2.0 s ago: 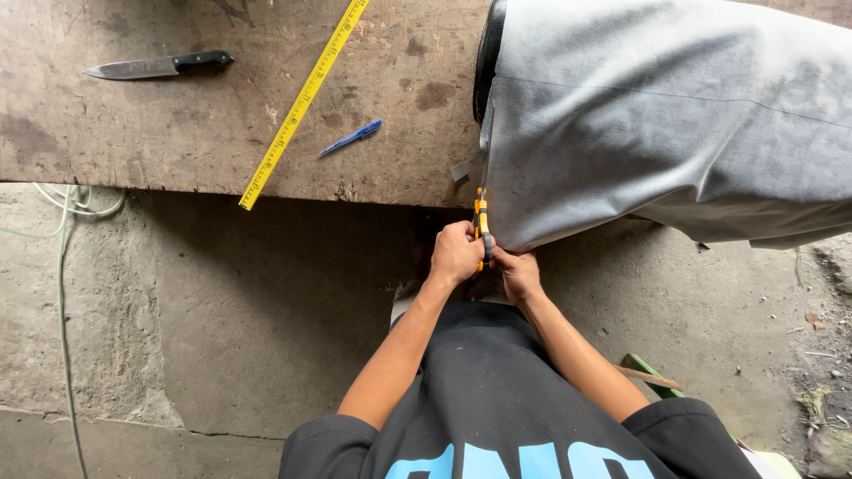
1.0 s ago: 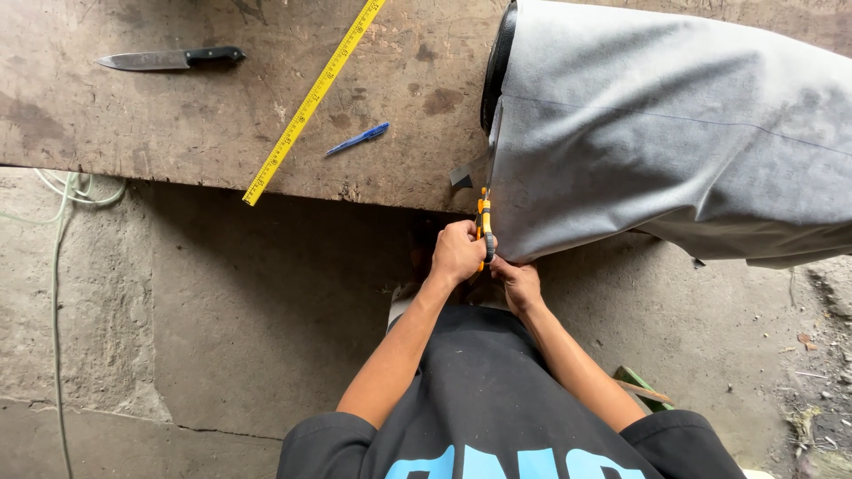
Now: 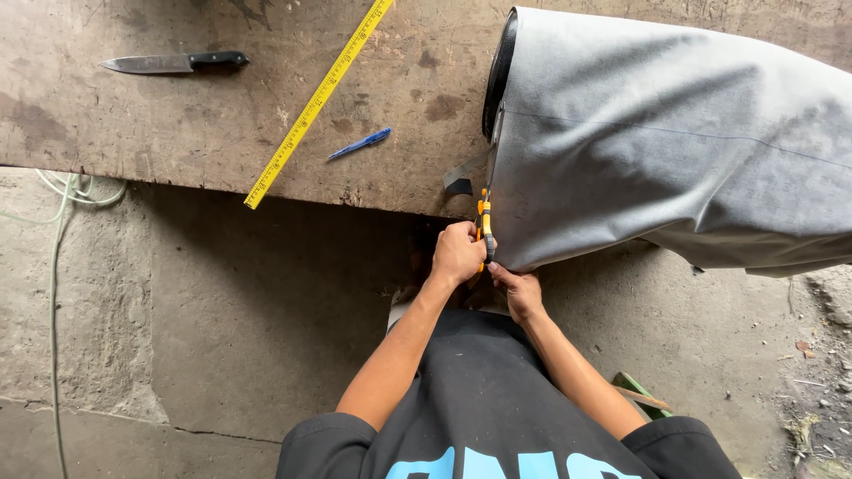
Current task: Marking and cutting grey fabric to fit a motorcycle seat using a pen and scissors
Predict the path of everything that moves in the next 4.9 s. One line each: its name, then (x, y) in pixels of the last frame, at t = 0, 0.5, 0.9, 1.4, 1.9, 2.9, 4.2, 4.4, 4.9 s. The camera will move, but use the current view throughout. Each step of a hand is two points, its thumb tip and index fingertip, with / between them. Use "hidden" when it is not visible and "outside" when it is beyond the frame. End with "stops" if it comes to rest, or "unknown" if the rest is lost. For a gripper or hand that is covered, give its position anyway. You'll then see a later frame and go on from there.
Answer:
orange and black scissors: (485, 213) (484, 210) (484, 207) (484, 209) (485, 209) (419, 232) (451, 157) (450, 153) (446, 131)
large grey fabric sheet: (666, 140) (667, 140) (668, 141) (666, 142) (669, 142) (685, 143) (684, 113) (679, 107) (667, 86)
thin grey fabric strip: (461, 180) (461, 180) (461, 180) (461, 180) (461, 180) (441, 152) (461, 104) stops
left hand: (490, 238)/(486, 245) (488, 235)/(483, 242) (488, 233)/(483, 241) (486, 235)/(483, 242) (486, 234)/(484, 243) (436, 262)/(428, 264) (457, 190)/(446, 188) (453, 188)/(444, 187) (445, 166)/(436, 170)
right hand: (488, 263)/(496, 275) (488, 268)/(497, 279) (489, 269)/(499, 279) (490, 269)/(500, 281) (490, 270)/(500, 280) (497, 270)/(499, 260) (491, 34)/outside (492, 12)/outside (493, 4)/outside

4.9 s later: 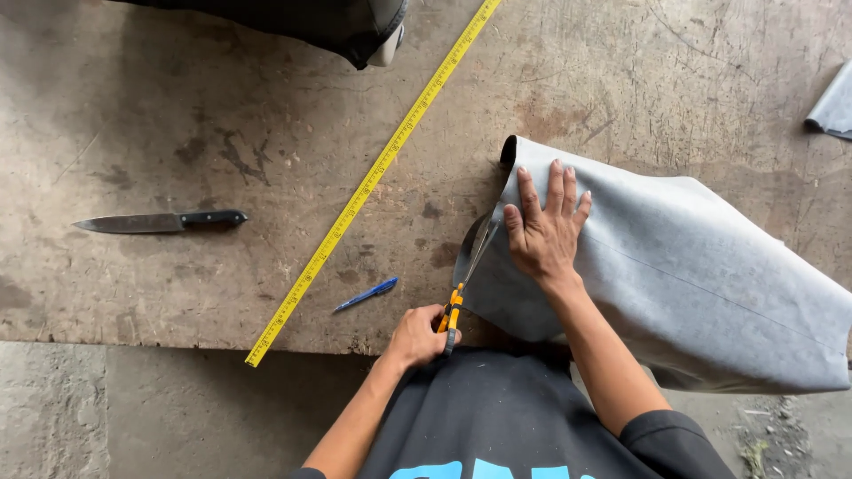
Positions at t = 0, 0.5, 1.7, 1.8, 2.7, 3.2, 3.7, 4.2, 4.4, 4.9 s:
orange and black scissors: (457, 294) (472, 255) (396, 231) (374, 225) (356, 228) stops
blue pen: (367, 293) (367, 293) (367, 293) (367, 293) (389, 285) (432, 255) (537, 91) (604, 1) (444, 53) (396, 314)
large grey fabric sheet: (659, 273) (652, 257) (652, 258) (663, 264) (796, 411) (635, 278) (728, 190) (773, 137) (615, 178) (525, 260)
black motorcycle seat: (507, 154) (507, 154) hidden hidden hidden hidden outside (846, 148) stops
left hand: (461, 335)/(448, 328) (473, 292)/(459, 294) (399, 264)/(387, 266) (382, 260)/(363, 263) (386, 292)/(381, 281) (459, 241)/(433, 227) (555, 89)/(545, 93) (617, 12)/(598, 16) (460, 52)/(445, 48) (406, 309)/(399, 308)
right hand: (506, 208)/(521, 168) (500, 212)/(526, 169) (498, 210)/(533, 174) (510, 217)/(550, 178) outside (802, 332)/(850, 346) (836, 265)/outside (815, 289)/(812, 299) (657, 330)/(654, 338) (623, 384)/(627, 373)

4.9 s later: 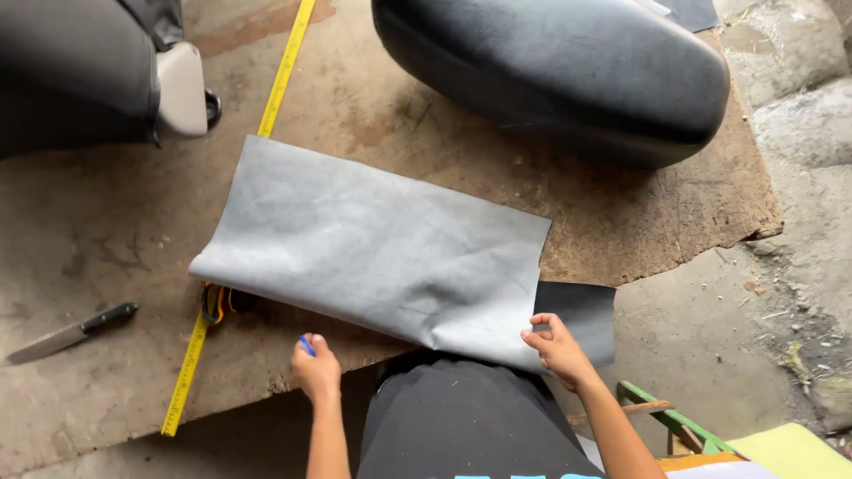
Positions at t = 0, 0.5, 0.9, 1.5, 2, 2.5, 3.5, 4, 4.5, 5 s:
blue pen: (307, 346) (302, 339) (370, 287) (446, 211) (446, 205) (446, 199) (439, 176) (436, 176) (437, 161) (434, 160)
large grey fabric sheet: (386, 253) (372, 249) (410, 213) (393, 193) (391, 190) stops
left hand: (315, 338)/(311, 338) (305, 331)/(302, 323) (374, 276)/(381, 267) (454, 206)/(458, 202) (453, 200)/(458, 196) (454, 195)/(458, 190) (448, 174)/(452, 171) (446, 174)/(450, 170) (447, 157)/(448, 153) (444, 160)/(447, 158)
right hand: (526, 335)/(534, 323) (432, 260)/(430, 231) (485, 247)/(492, 209) (507, 201)/(501, 181) stops

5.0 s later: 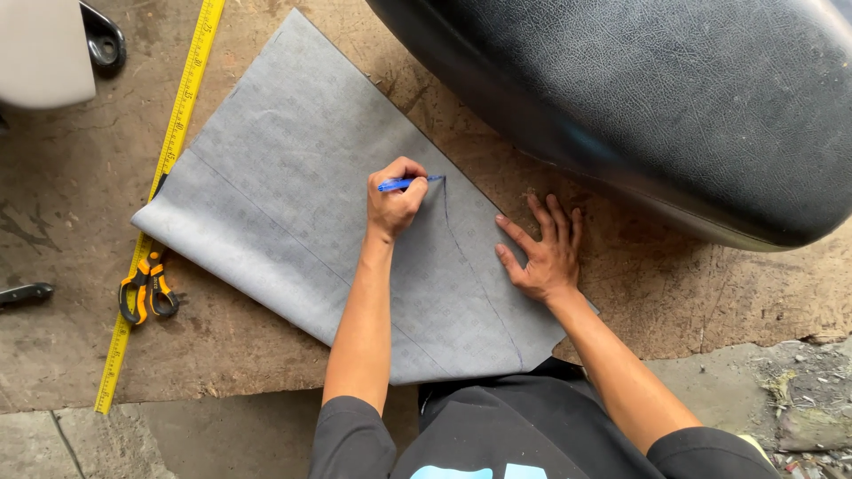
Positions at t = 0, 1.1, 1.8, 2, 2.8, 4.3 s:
blue pen: (406, 182) (405, 180) (402, 174) (402, 174) (405, 173) (254, 437)
large grey fabric sheet: (341, 214) (341, 220) (332, 218) (337, 214) (339, 208) (378, 244)
left hand: (421, 182)/(426, 180) (421, 180)/(427, 175) (413, 175)/(417, 175) (412, 175)/(418, 174) (417, 173)/(422, 169) (258, 429)/(274, 415)
right hand: (497, 247)/(498, 219) (496, 248)/(497, 220) (494, 249)/(497, 220) (494, 248)/(498, 219) (496, 249)/(498, 220) (517, 239)/(529, 199)

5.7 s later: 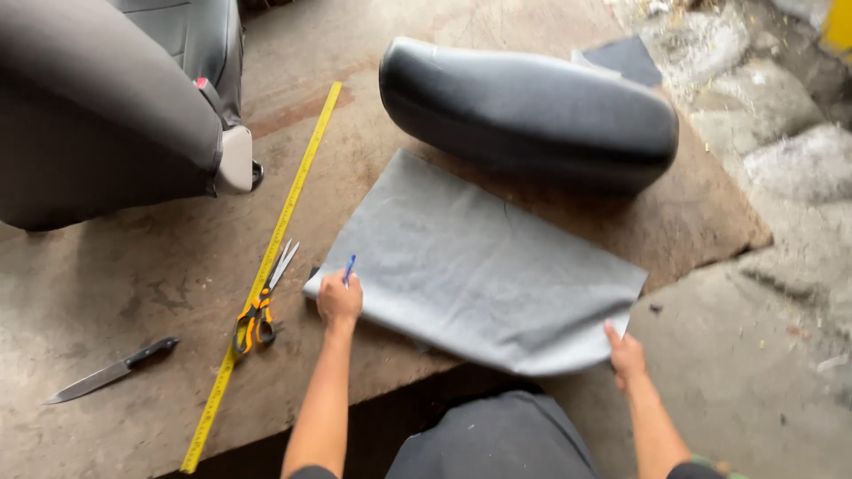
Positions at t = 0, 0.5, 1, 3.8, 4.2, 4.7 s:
blue pen: (350, 269) (357, 210) (278, 100) hidden (359, 140) (367, 142)
large grey fabric sheet: (479, 273) (467, 257) (533, 114) (526, 197) (529, 198) (521, 205)
left hand: (354, 277)/(351, 275) (357, 217)/(352, 221) (288, 83)/(292, 93) unknown

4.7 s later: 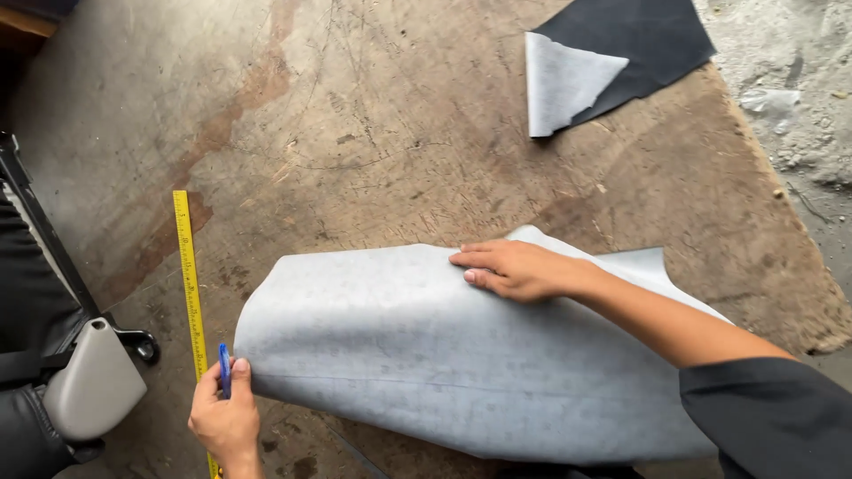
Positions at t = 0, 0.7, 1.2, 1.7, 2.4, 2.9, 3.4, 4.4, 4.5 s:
blue pen: (225, 370) (221, 377) (217, 426) (416, 435) (427, 418) (428, 416) (428, 412) (413, 425) (414, 423)
large grey fabric sheet: (466, 353) (441, 340) (447, 348) (458, 335) (453, 325) (453, 334) (455, 331) (443, 349) (446, 345)
black motorcycle seat: (383, 176) (383, 176) (383, 176) (271, 341) (268, 338) (260, 351) stops
left hand: (240, 362)/(227, 363) (240, 364)/(231, 365) (232, 398)/(216, 400) (428, 424)/(433, 420) (451, 424)/(454, 413) (450, 423)/(456, 412) (452, 412)/(455, 405) (440, 431)/(444, 421) (441, 432)/(444, 424)
right hand: (468, 278)/(451, 260) (444, 244)/(462, 262) (419, 254)/(425, 257) (432, 253)/(449, 244) (452, 242)/(455, 240) (450, 247)/(451, 246) (452, 248)/(455, 245) (430, 265)/(458, 277) (437, 261)/(462, 273)

